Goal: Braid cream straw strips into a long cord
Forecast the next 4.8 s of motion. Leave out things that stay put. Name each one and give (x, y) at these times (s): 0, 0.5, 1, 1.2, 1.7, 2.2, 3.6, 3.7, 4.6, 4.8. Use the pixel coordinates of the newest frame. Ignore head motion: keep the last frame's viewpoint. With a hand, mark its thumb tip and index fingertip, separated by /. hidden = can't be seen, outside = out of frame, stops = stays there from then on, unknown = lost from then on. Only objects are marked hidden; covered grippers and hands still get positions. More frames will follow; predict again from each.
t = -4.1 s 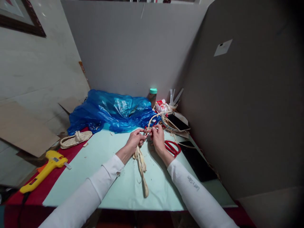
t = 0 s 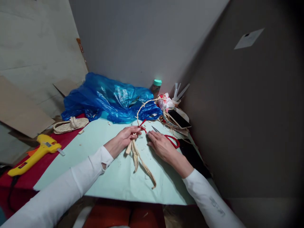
braided straw cord with red tie: (138, 127) (141, 131) (142, 128) (143, 134) stops
left hand: (141, 132)/(140, 129) (143, 137)/(144, 131) (142, 136)/(144, 126) stops
right hand: (152, 142)/(148, 135) (167, 183)/(161, 185) (151, 155)/(150, 158) (152, 127)/(149, 131) (147, 102)/(145, 100) (143, 105)/(142, 107) (142, 102)/(142, 103) (141, 101)/(141, 102) (132, 100)/(132, 101) (131, 101)/(131, 102)

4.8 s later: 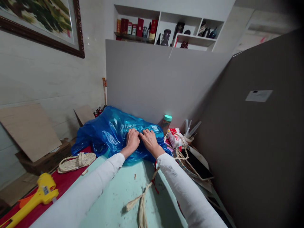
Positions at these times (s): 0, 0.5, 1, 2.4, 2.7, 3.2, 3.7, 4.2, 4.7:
left hand: (137, 136)/(140, 137) (136, 138)/(138, 137) (136, 133)/(140, 134) (147, 137)/(149, 131) (156, 142)/(153, 139) (152, 125)/(157, 125) (149, 129)/(156, 129) (149, 135)/(154, 133) (147, 137)/(154, 134)
right hand: (142, 136)/(141, 136) (144, 136)/(142, 135) (141, 134)/(140, 136) (168, 135)/(166, 134) (164, 139)/(164, 137) (158, 142)/(155, 141) (160, 137)/(158, 137) (158, 136)/(157, 136) (161, 136)/(159, 137)

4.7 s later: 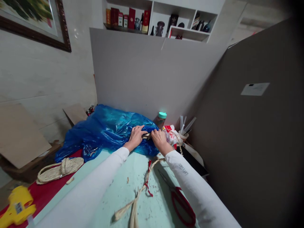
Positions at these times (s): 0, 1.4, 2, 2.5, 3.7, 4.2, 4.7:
blue plastic bag: (109, 131) (109, 132) (111, 132) (110, 132) (109, 132) (110, 138) (110, 138)
wide cream corn husk: (146, 136) (148, 135) (149, 134) (148, 134) (180, 122) (170, 148) (164, 158)
left hand: (140, 136)/(148, 132) (145, 137)/(148, 133) (144, 133)/(148, 132) (143, 135)/(147, 132) (138, 137)/(145, 133) (141, 154)/(146, 151) (168, 166)/(168, 164)
right hand: (155, 135)/(153, 135) (155, 136)/(153, 135) (152, 138)/(154, 136) (152, 136)/(153, 138) (195, 129)/(192, 125) (190, 162)/(192, 162) (178, 177)/(178, 176)

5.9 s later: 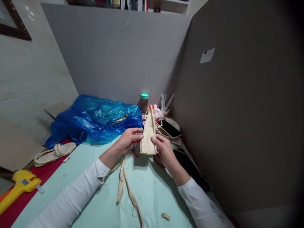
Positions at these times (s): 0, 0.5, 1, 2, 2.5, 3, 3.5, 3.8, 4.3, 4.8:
wide cream corn husk: (149, 134) (148, 136) (151, 136) (152, 131) (176, 127) (141, 124) (145, 135) (144, 136) (148, 138) (148, 137)
left hand: (147, 137)/(146, 132) (148, 138)/(147, 135) (148, 141)/(149, 139) (154, 149)/(153, 149) (155, 150)/(155, 150) (149, 135)/(147, 136) (147, 136)/(146, 136) (148, 135)/(144, 137) (148, 140)/(147, 139) (148, 141)/(148, 141)
right hand: (152, 137)/(150, 137) (151, 137)/(148, 138) (146, 143)/(145, 137) (154, 136)/(155, 141) (189, 141)/(187, 137) unknown

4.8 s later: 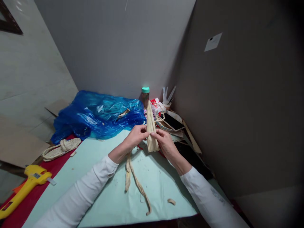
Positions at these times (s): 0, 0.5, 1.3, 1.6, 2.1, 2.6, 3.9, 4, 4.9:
wide cream corn husk: (152, 130) (151, 130) (166, 124) (153, 131) (151, 134) (151, 133) (188, 110) (194, 111) hidden
thin cream husk strip: hidden hidden (117, 111) (145, 116) (149, 122) (147, 123) (122, 111) (120, 111) (189, 129)
thin cream husk strip: hidden hidden hidden hidden hidden hidden (132, 125) (129, 121) (189, 139)
left hand: (153, 134)/(152, 134) (149, 134)/(152, 134) (128, 118)/(123, 118) (155, 131)/(152, 130) (152, 133)/(151, 135) (152, 134)/(151, 136) (133, 122)/(130, 121) (132, 121)/(129, 120) (186, 136)/(188, 131)
right hand: (152, 133)/(150, 133) (150, 135)/(148, 134) (167, 124)/(166, 124) (150, 136)/(151, 131) (152, 133)/(153, 135) (152, 133)/(153, 136) (192, 123)/(187, 125) (195, 120)/(189, 121) unknown

